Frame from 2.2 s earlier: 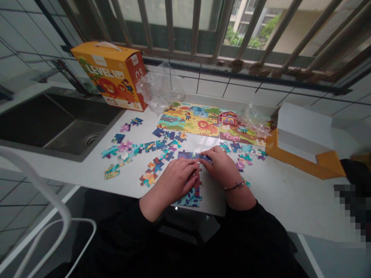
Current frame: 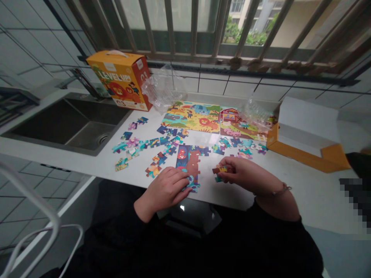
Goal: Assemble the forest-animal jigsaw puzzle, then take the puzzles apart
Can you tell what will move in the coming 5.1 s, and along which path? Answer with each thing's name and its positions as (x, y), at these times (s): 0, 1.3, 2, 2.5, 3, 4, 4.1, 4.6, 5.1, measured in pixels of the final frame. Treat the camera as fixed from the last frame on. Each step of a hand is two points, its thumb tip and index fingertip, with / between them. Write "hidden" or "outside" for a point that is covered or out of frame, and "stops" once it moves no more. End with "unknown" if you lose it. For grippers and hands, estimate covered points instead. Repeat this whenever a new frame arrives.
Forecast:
teal puzzle piece with orange leaf: (220, 171) (205, 184) (204, 175) (208, 174) (207, 171) (204, 187) stops
left hand: (189, 189)/(190, 185) (189, 188)/(190, 185) (188, 188)/(190, 185) (188, 187)/(190, 185) (188, 187)/(190, 185) (189, 188)/(190, 186) (189, 188)/(189, 186) (189, 189)/(190, 185) (151, 161)/(153, 155)
right hand: (218, 175)/(220, 174) (204, 181)/(206, 179) (210, 177)/(208, 169) (211, 173)/(215, 176) (211, 177)/(208, 171) (200, 182)/(206, 179) (200, 181)/(207, 179) (210, 169)/(215, 171) (231, 146)/(236, 153)

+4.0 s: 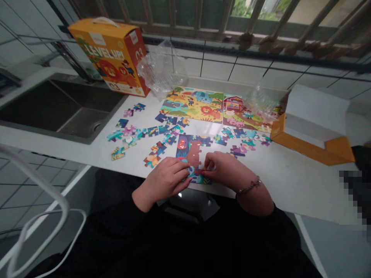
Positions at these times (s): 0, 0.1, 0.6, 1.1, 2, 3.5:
yellow and turquoise puzzle piece: (118, 153) (118, 153) (118, 153) (116, 153) (112, 152) (208, 157)
left hand: (189, 179)/(190, 177) (189, 179)/(189, 177) (189, 179)/(190, 175) (149, 151)/(150, 144) (116, 157)/(110, 153) (184, 178)/(187, 174)
right hand: (200, 173)/(207, 170) (200, 172)/(207, 170) (211, 160)/(216, 162) (234, 136)/(239, 143) (263, 142)/(266, 148) (211, 157)/(209, 152)

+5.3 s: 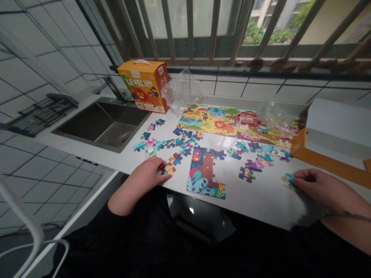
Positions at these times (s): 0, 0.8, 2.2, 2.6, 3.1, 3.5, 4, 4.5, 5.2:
teal and purple puzzle piece: (192, 143) (192, 143) (192, 143) (192, 143) (190, 141) (201, 149) (224, 165) (232, 191) (233, 191)
left hand: (170, 175)/(166, 169) (162, 161)/(155, 149) (175, 155)/(174, 148) (192, 142)/(189, 140) (191, 143)/(186, 141) (187, 140)/(185, 140) (228, 170)/(221, 170) (217, 195)/(222, 189) (222, 202)/(228, 192)

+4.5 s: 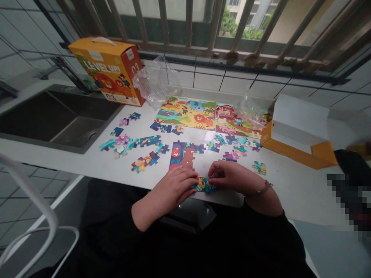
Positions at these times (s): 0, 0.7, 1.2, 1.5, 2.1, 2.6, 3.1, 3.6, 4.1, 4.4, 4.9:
orange and brown puzzle piece: (139, 165) (139, 165) (139, 165) (139, 165) (139, 165) (139, 165) (139, 165) (139, 165) (139, 164) (139, 163) (151, 164)
left hand: (196, 191)/(201, 184) (200, 197)/(206, 186) (201, 201)/(206, 186) (201, 199)/(205, 188) (197, 198)/(201, 194) (196, 195)/(201, 192) (194, 195)/(198, 191) (129, 156)/(127, 151) (148, 163)/(147, 158) (147, 162)/(144, 155) (150, 157)/(147, 160)
right hand: (209, 184)/(211, 180) (214, 181)/(216, 180) (214, 174)/(220, 174) (241, 143)/(245, 153) unknown

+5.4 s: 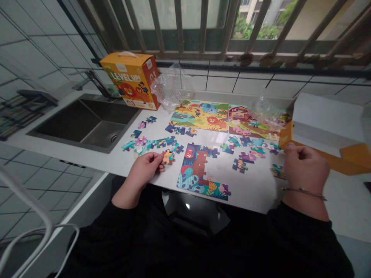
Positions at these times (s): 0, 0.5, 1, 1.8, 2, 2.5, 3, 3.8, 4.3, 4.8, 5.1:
orange and brown puzzle piece: (168, 158) (193, 159) (211, 169) (210, 175) stops
blue, brown and orange puzzle piece: (168, 156) (168, 156) (168, 156) (168, 156) (168, 156) (168, 156) (164, 153) (201, 158) (211, 160) stops
left hand: (168, 154)/(162, 161) (192, 164)/(187, 165) (202, 176)/(203, 171) (203, 190)/(205, 180) (204, 189)/(205, 180) (200, 182)/(202, 176) (166, 158)/(162, 154) (199, 161)/(196, 162) (207, 175)/(208, 169) (208, 176)/(210, 166) (208, 176)/(209, 166)
right hand: (288, 149)/(287, 155) (255, 147)/(254, 151) (213, 166)/(211, 164) (211, 169)/(211, 168) (211, 170)/(211, 168) (211, 171)/(211, 167) (216, 159)/(217, 161) (209, 163)/(208, 155) (214, 160)/(216, 156) (213, 158)/(217, 157) (214, 157)/(217, 157)

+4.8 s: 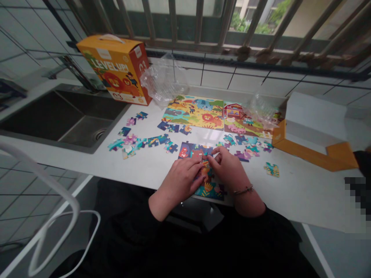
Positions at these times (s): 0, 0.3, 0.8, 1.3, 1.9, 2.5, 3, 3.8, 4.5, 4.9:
navy puzzle piece with striped patch: hidden hidden hidden (234, 164) (234, 163) (232, 161) (215, 156) stops
left hand: (204, 177)/(205, 166) (203, 177)/(204, 166) (204, 177)/(205, 168) (210, 201)/(211, 174) (206, 190)/(206, 179) stops
right hand: (209, 157)/(212, 157) (210, 157)/(213, 156) (206, 158)/(212, 159) (244, 142)/(242, 151) (237, 160)/(241, 160) (226, 166)/(227, 158) (210, 162)/(209, 154) (210, 161)/(209, 153) (233, 145)/(227, 141) (242, 145)/(239, 143)

